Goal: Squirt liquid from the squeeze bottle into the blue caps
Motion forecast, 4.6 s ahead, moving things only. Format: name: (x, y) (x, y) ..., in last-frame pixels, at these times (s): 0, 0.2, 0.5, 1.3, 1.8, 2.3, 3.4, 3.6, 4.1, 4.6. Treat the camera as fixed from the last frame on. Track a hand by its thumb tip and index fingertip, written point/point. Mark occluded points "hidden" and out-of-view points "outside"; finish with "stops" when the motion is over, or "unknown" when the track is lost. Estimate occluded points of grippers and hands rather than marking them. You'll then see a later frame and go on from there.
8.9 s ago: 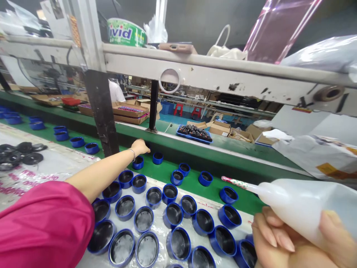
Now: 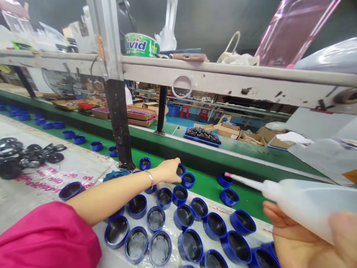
translucent white squeeze bottle: (318, 208) (296, 206) (253, 196) (231, 189) (230, 200) (220, 200) (220, 203) (222, 203) (226, 206) (230, 209)
blue cap with black interior: (180, 170) (179, 193) (166, 192) (163, 189) (163, 193) (163, 195) stops
left hand: (180, 180)/(180, 168) (178, 211)/(180, 188) (168, 207)/(172, 188) (166, 203)/(170, 186) (166, 207)/(172, 190) (164, 210)/(172, 191) (164, 212)/(173, 191) (163, 212)/(172, 192) (164, 213)/(173, 188) (162, 211)/(171, 189)
right hand: (306, 204)/(314, 195) (310, 197)/(275, 207) (233, 192)/(242, 187) (216, 191)/(219, 189) (208, 195)/(220, 197) (199, 196)/(213, 202) (196, 195)/(208, 207) (197, 197)/(207, 206) (198, 201)/(211, 208) (200, 205)/(209, 209)

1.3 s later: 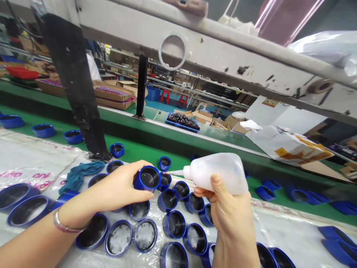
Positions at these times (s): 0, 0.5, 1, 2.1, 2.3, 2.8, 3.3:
translucent white squeeze bottle: (216, 173) (218, 184) (209, 185) (209, 188) (210, 188) (213, 190) (216, 192)
blue cap with black interior: (147, 179) (147, 183) (147, 185) stops
left hand: (151, 193)/(155, 174) (152, 198)/(157, 179) (149, 201)/(158, 180) stops
right hand: (204, 176)/(205, 173) (197, 182)/(209, 182) (188, 183)/(201, 188) (185, 183)/(196, 192) (186, 184)/(196, 192) (186, 188)/(199, 194) (187, 191)/(197, 194)

